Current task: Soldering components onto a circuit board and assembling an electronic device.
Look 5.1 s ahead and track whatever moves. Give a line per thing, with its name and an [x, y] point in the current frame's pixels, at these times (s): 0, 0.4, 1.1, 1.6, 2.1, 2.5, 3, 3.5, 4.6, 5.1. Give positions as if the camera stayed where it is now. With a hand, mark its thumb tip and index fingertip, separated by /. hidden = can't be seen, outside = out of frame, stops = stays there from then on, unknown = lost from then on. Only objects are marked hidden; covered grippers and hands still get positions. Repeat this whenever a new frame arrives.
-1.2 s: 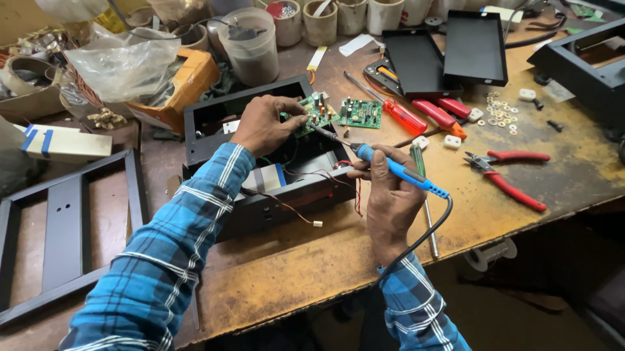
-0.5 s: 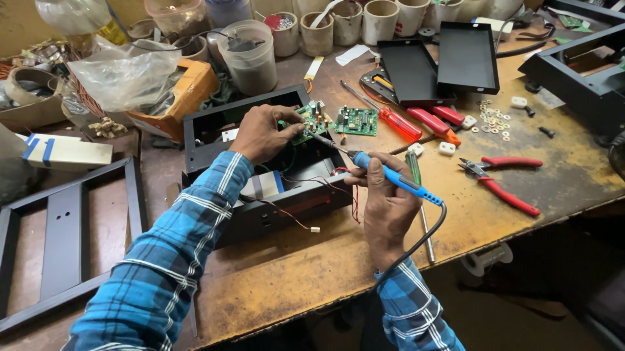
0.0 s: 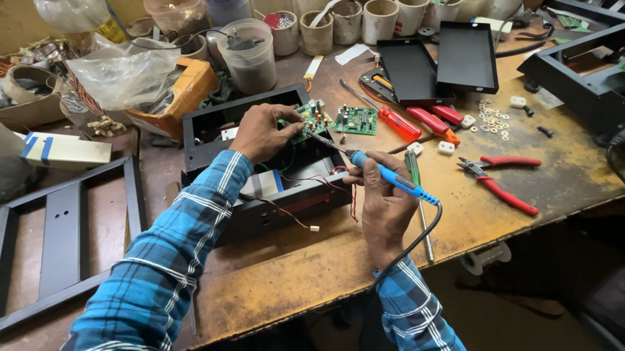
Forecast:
blue soldering iron: [368, 163] [376, 164] [388, 166] [387, 165] [388, 166] [388, 165] [385, 164] [371, 162] [367, 161] [365, 160]
right hand: [369, 162]/[369, 154] [380, 161]/[377, 154] [396, 161]/[390, 157] [394, 161]/[389, 156] [395, 161]/[390, 157] [395, 161]/[390, 157] [393, 160]/[388, 156] [376, 159]/[372, 153] [371, 159]/[370, 152] [367, 160]/[367, 151]

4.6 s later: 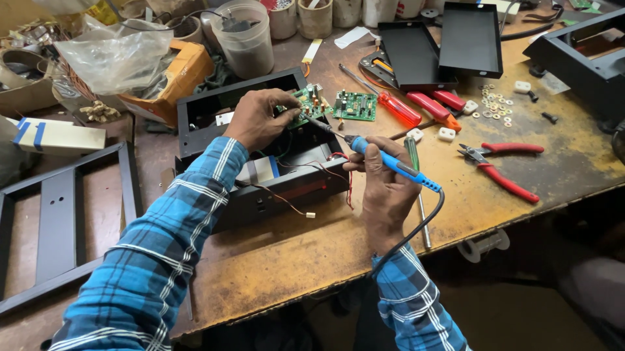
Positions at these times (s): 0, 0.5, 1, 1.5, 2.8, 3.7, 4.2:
blue soldering iron: [368, 149] [366, 148] [381, 150] [389, 151] [395, 151] [367, 150] [366, 149]
right hand: [372, 147]/[372, 139] [368, 148]/[368, 138] [384, 146]/[381, 140] [395, 148]/[392, 141] [407, 147]/[398, 141] [367, 149]/[369, 138] [366, 150]/[368, 138]

